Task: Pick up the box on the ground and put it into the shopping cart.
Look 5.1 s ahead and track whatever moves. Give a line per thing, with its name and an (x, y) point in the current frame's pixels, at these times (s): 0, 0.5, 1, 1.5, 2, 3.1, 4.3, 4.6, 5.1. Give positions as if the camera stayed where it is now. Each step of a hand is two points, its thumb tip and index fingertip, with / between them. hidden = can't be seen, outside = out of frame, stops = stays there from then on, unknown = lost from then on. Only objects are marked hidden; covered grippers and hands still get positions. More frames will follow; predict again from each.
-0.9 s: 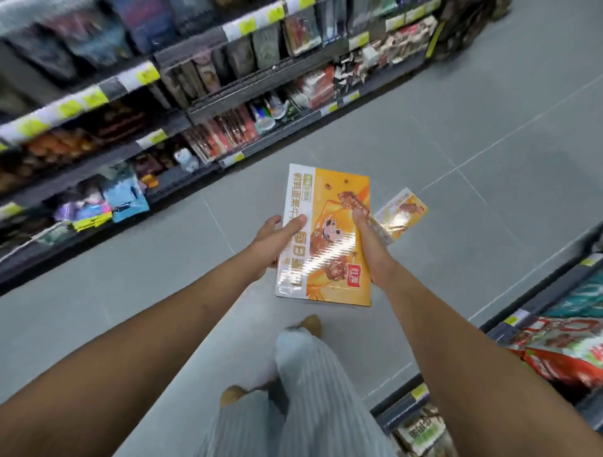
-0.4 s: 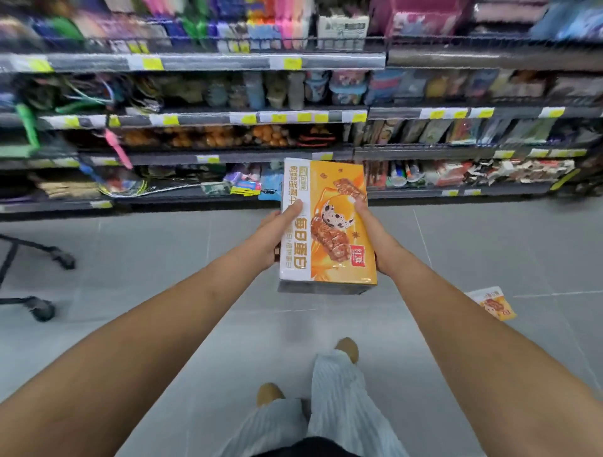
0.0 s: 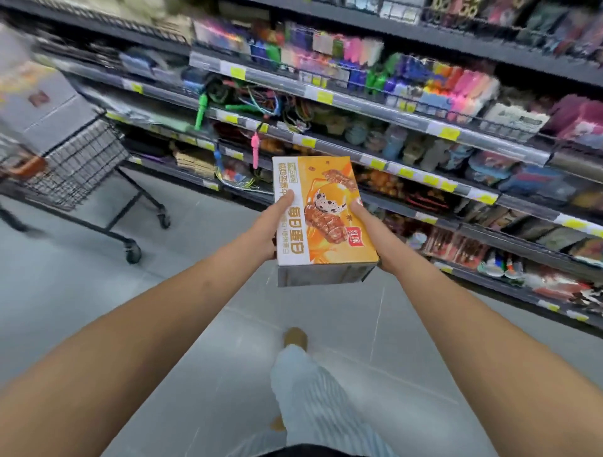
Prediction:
orange and white snack box: (323, 217) (148, 153) outside outside outside outside hidden hidden hidden
left hand: (295, 197)/(304, 211) (110, 138)/(127, 151) outside outside outside outside (345, 209)/(341, 215) (499, 306)/(493, 312) outside
right hand: (346, 205)/(335, 219) (158, 132)/(165, 152) (23, 92)/(26, 110) outside/(26, 76) outside/(26, 82) (9, 61)/(17, 72) (369, 266)/(358, 269) (510, 366)/(499, 365) outside

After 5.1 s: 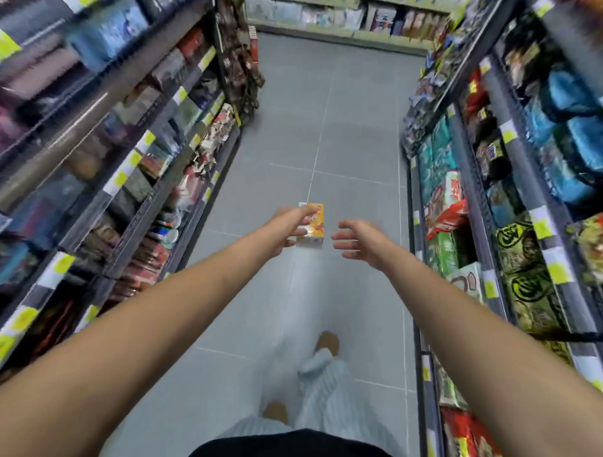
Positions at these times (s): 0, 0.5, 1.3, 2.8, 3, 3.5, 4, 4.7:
orange and white snack box: (312, 222) (312, 222) (312, 222) (285, 214) (262, 235) (138, 430) outside hidden
left hand: (315, 208)/(315, 213) (331, 141)/(329, 149) (310, 211)/(301, 215) (277, 216)/(273, 234) (257, 243)/(260, 254) outside outside unknown
right hand: (338, 224)/(338, 228) (358, 152)/(356, 155) (320, 214)/(321, 214) (294, 207)/(297, 217) (270, 226)/(277, 236) (141, 405)/(162, 404) outside unknown

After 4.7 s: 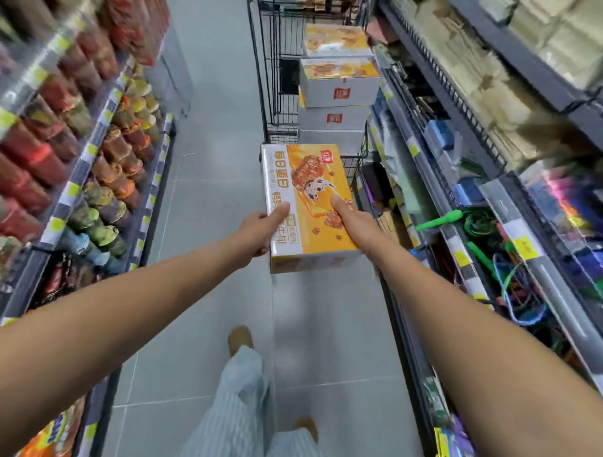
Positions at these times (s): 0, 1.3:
orange and white snack box: (310, 204) (350, 44)
left hand: (288, 205)/(288, 224) (318, 43)/(312, 39)
right hand: (332, 196)/(326, 215) (349, 48)/(350, 72)

